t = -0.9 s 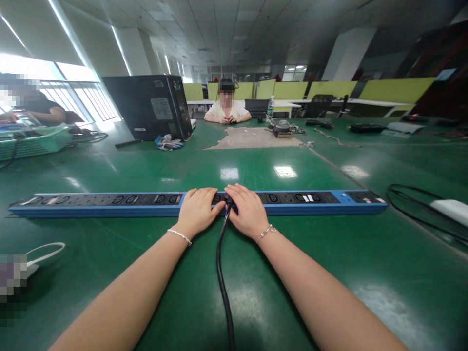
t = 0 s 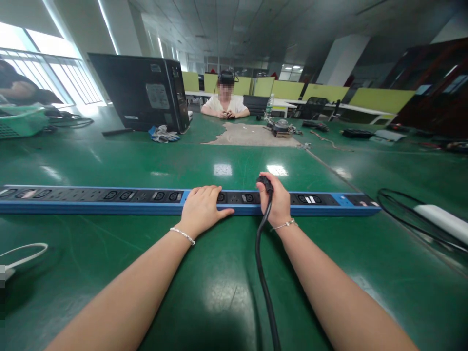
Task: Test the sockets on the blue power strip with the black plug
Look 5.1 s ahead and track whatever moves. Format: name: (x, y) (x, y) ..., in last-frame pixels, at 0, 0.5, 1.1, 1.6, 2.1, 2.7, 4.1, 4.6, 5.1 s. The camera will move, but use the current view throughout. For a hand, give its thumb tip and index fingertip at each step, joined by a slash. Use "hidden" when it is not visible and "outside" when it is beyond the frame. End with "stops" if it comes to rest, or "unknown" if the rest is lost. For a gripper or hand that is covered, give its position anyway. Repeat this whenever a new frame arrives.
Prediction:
black plug with cable: (266, 184) (300, 192) (293, 199) (296, 198) (340, 194) (334, 196) (352, 193) stops
right hand: (262, 183)/(261, 173) (294, 193)/(292, 186) (289, 201)/(286, 191) (297, 194)/(298, 185) (336, 196)/(336, 188) (330, 199)/(327, 192) (348, 195)/(349, 191) (348, 196)/(348, 192) (346, 198)/(344, 193)

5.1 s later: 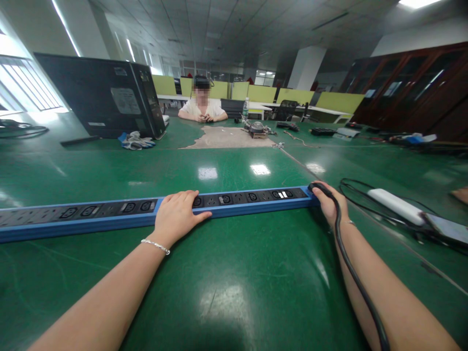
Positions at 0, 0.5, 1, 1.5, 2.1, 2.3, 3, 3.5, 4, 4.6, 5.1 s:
black plug with cable: (316, 186) (314, 188) (305, 186) (303, 189) (314, 180) (280, 188) (270, 190) (268, 193) (266, 187) (217, 193) (213, 194)
right hand: (313, 190)/(312, 185) (311, 191)/(310, 186) (306, 187)/(304, 185) (303, 190)/(301, 187) (314, 185)/(312, 180) (284, 189)/(282, 184) (268, 190)/(268, 187) (265, 196)/(267, 189) (263, 193)/(264, 186) (215, 195)/(215, 188) (208, 193)/(212, 188)

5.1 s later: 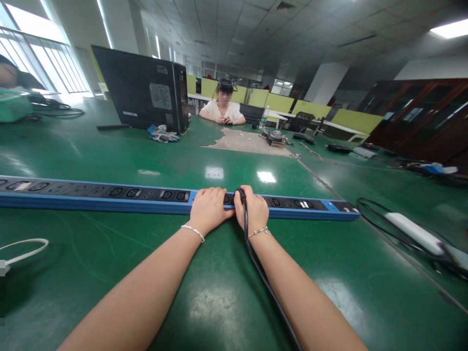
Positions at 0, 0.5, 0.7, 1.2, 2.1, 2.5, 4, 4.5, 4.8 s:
black plug with cable: (241, 194) (240, 199) (241, 198) (243, 207) (243, 206) (208, 171) (192, 197) stops
left hand: (232, 207)/(227, 192) (234, 207)/(227, 192) (234, 207)/(228, 186) (246, 194)/(241, 193) (250, 193)/(246, 190) (215, 170)/(209, 168) (201, 192)/(196, 187) stops
right hand: (238, 193)/(240, 189) (238, 200)/(240, 191) (238, 202)/(241, 191) (241, 209)/(239, 197) (242, 212)/(242, 197) (240, 213)/(243, 194) (240, 213)/(242, 194) (240, 214)/(239, 196) (237, 212)/(234, 197)

